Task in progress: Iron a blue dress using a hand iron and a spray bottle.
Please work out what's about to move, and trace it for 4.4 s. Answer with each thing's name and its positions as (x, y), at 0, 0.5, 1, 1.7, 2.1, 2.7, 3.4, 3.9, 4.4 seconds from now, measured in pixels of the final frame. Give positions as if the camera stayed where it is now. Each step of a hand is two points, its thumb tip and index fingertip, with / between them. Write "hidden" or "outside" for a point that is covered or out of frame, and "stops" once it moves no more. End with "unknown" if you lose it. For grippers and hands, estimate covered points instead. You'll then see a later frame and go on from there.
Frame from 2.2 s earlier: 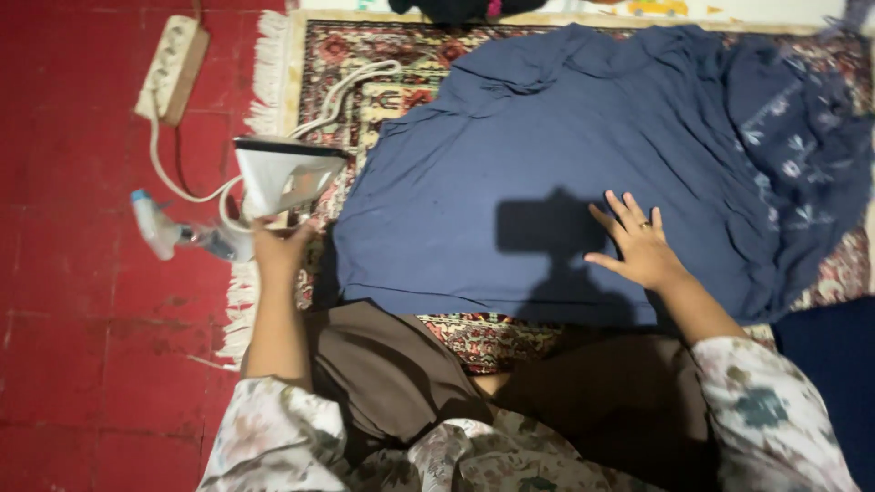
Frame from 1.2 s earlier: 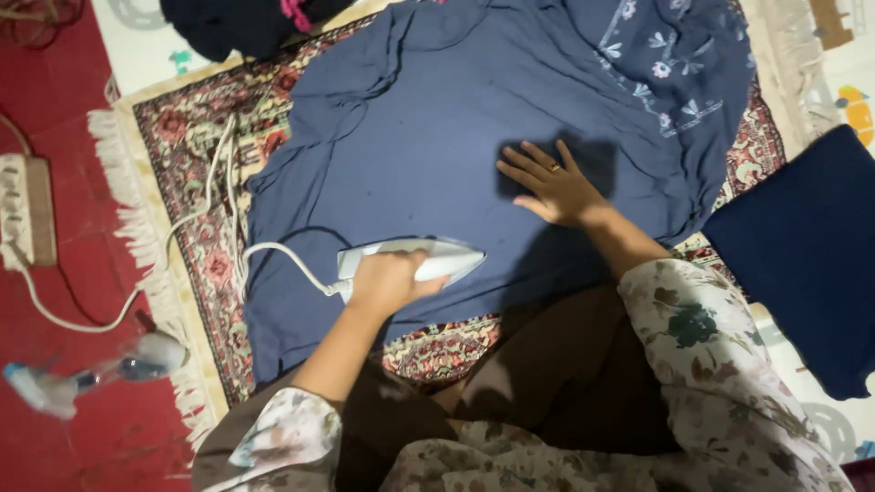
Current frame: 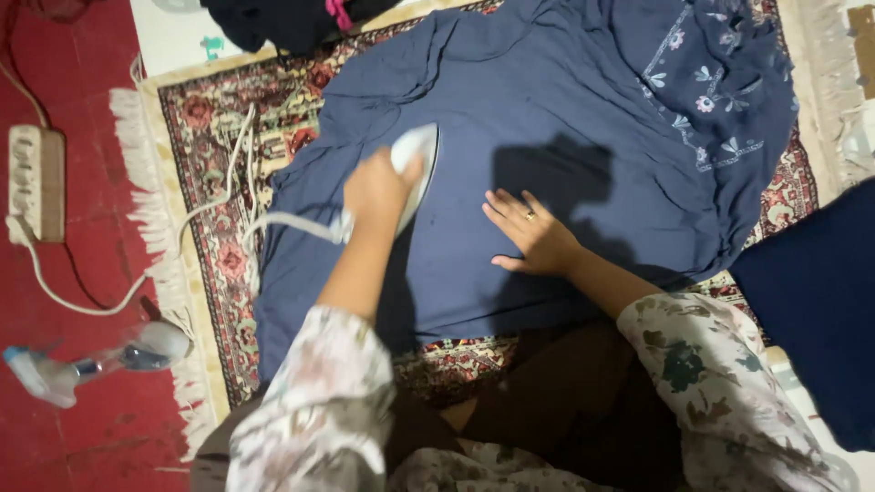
white corded iron: (396, 182) (368, 295) (371, 209) (342, 292) (342, 272) (271, 239) (243, 257) (301, 323) (293, 195)
blue embroidered dress: (526, 171) (526, 171) (526, 171) (526, 171) (509, 154) (518, 160) stops
left hand: (423, 162)/(390, 169) (406, 290)/(376, 280) (398, 192)/(367, 194) (385, 292)/(363, 278) (381, 268)/(360, 262) (294, 217)/(271, 225) (260, 233)/(233, 246) (335, 339)/(318, 314) (320, 187)/(292, 181)
right hand: (495, 261)/(488, 206) (475, 238)/(474, 190) (466, 241)/(459, 194) (358, 175)/(332, 148) (300, 104)/(283, 96) (389, 233)/(370, 195) (436, 262)/(422, 216) (434, 266)/(419, 219) (402, 294)/(382, 282)

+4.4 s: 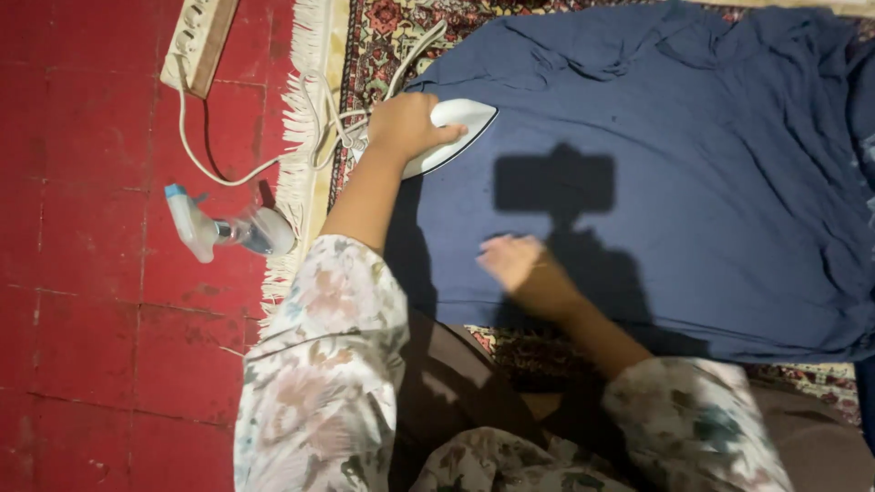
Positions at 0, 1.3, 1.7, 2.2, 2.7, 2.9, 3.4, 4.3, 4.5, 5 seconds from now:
white corded iron: (431, 137) (397, 256) (461, 126) (484, 195) (510, 162) (477, 222) (429, 168) (368, 230) (354, 170) (456, 255)
left hand: (463, 139)/(433, 123) (430, 283)/(409, 256) (499, 125)/(462, 113) (517, 213)/(495, 184) (548, 166)/(510, 146) (514, 225)/(480, 200) (464, 155)/(420, 152) (392, 198)/(355, 207) (377, 140)/(339, 153) (492, 273)/(466, 245)
right hand: (498, 273)/(482, 255) (590, 258)/(590, 212) (587, 270)/(595, 219) (581, 272)/(588, 223) (583, 274)/(587, 225) (582, 273)/(586, 224) (576, 256)/(584, 214) (531, 243)/(543, 192) (531, 243)/(543, 192) (612, 251)/(616, 204)

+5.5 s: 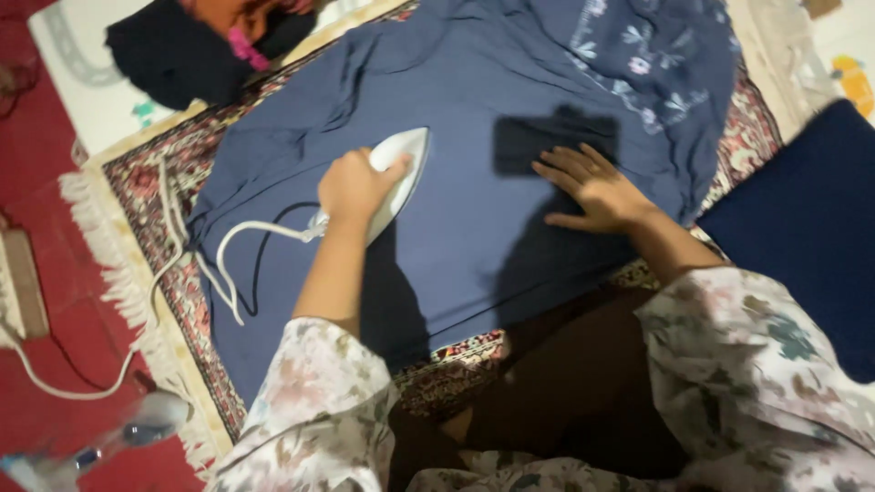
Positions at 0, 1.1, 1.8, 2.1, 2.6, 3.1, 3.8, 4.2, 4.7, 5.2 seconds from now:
white corded iron: (380, 184) (465, 191) (449, 174) (461, 157) (557, 144) (553, 153) (537, 169) (534, 146) (452, 213) (569, 173)
blue embroidered dress: (465, 171) (465, 171) (465, 171) (465, 171) (465, 171) (465, 171) (465, 171) (465, 171) (431, 160) (435, 163)
left hand: (410, 165)/(372, 169) (495, 208)/(465, 188) (488, 163)/(450, 153) (499, 153)/(461, 143) (597, 144)/(568, 127) (593, 145)/(560, 132) (577, 159)/(539, 152) (578, 136)/(544, 125) (485, 220)/(454, 205) (616, 169)/(589, 153)
right hand: (549, 219)/(538, 165) (611, 108)/(613, 76) (625, 137)/(622, 106) (645, 126)/(633, 87) (663, 131)/(677, 86) (664, 110)/(709, 120) (636, 110)/(669, 105) (634, 146)/(695, 124) (651, 153)/(679, 141) (640, 195)/(688, 166)

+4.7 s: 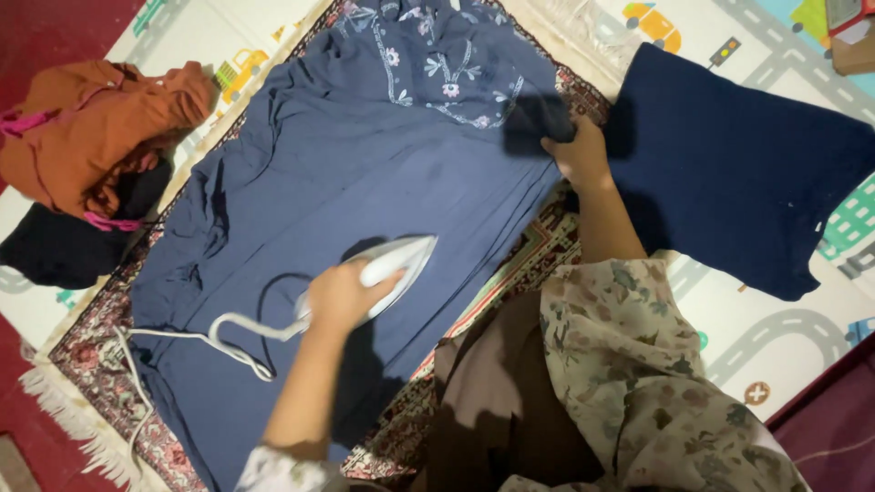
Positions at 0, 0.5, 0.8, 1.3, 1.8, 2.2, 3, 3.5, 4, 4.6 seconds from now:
white corded iron: (372, 280) (463, 199) (391, 298) (486, 252) (390, 326) (306, 244) (218, 333) (254, 445) (236, 456) (200, 401)
left hand: (403, 275)/(374, 269) (500, 181)/(474, 173) (427, 302)/(400, 293) (535, 235)/(506, 232) (422, 312)/(391, 304) (331, 220)/(298, 237) (225, 296)/(205, 321) (269, 414)/(253, 431) (262, 432)/(239, 427) (202, 366)/(193, 383)
right hand: (543, 140)/(564, 118) (548, 183)/(580, 139) (560, 170)/(574, 137) (563, 173)/(578, 151) (513, 149)/(522, 129) (437, 239)/(416, 199) (354, 289)/(322, 256) (349, 343)/(317, 315) (365, 432)/(328, 420) (368, 398)/(336, 392)

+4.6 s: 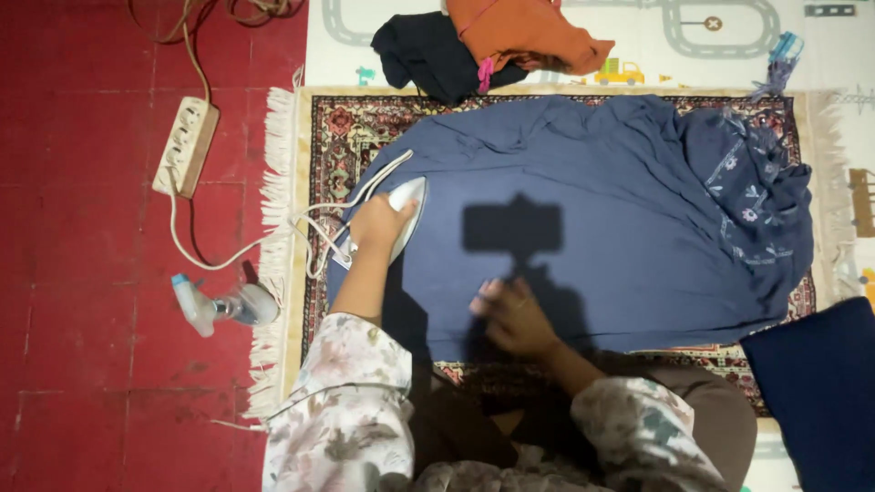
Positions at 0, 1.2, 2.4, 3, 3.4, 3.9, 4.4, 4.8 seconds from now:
white corded iron: (391, 223) (342, 263) (315, 208) (278, 131) (300, 176) (304, 157) stops
blue embroidered dress: (574, 228) (574, 228) (574, 228) (574, 228) (574, 228) (574, 228) (594, 228) (584, 260)
left hand: (417, 204)/(388, 205) (363, 239)/(335, 249) (332, 178)/(303, 193) (276, 131)/(267, 136) (308, 186)/(299, 181) (306, 219)/(289, 214) (364, 266)/(344, 260) (352, 318)/(337, 318)
right hand: (487, 332)/(471, 307) (503, 269)/(519, 233) (504, 267)/(520, 231) (509, 266)/(525, 228) (510, 268)/(529, 230) (506, 302)/(516, 255) (530, 349)/(527, 330) (537, 390)/(533, 380)

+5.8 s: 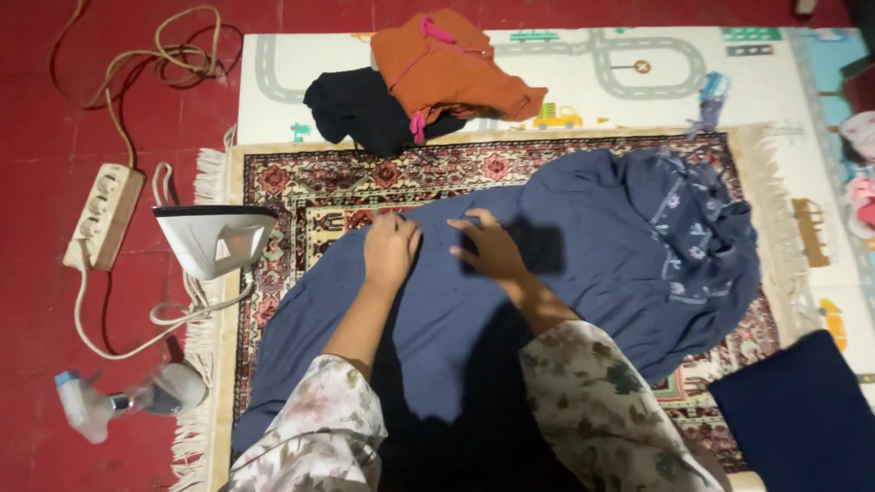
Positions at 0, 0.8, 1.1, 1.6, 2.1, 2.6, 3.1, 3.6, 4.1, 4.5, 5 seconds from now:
blue embroidered dress: (499, 294) (489, 280) (492, 269) (502, 275) (508, 277) (501, 280) (501, 281) (479, 284) (482, 293) (487, 294) (501, 293)
left hand: (418, 237)/(414, 228) (384, 211)/(373, 195) (324, 158)/(301, 144) (336, 281)/(329, 259) (290, 304)/(266, 308) (252, 310)/(245, 322) (275, 341)/(262, 342) (272, 341)/(255, 345) (260, 347)/(233, 349) (258, 359)/(234, 359) (259, 357)/(242, 363)
right hand: (456, 247)/(458, 224) (455, 148)/(467, 141) (444, 141)/(451, 131) (590, 216)/(591, 202) (660, 226)/(667, 210) (648, 241)/(676, 222) (532, 446)/(494, 379) (614, 337)/(605, 309) (656, 384)/(651, 327) (705, 393)/(694, 375) (682, 376)/(685, 366)

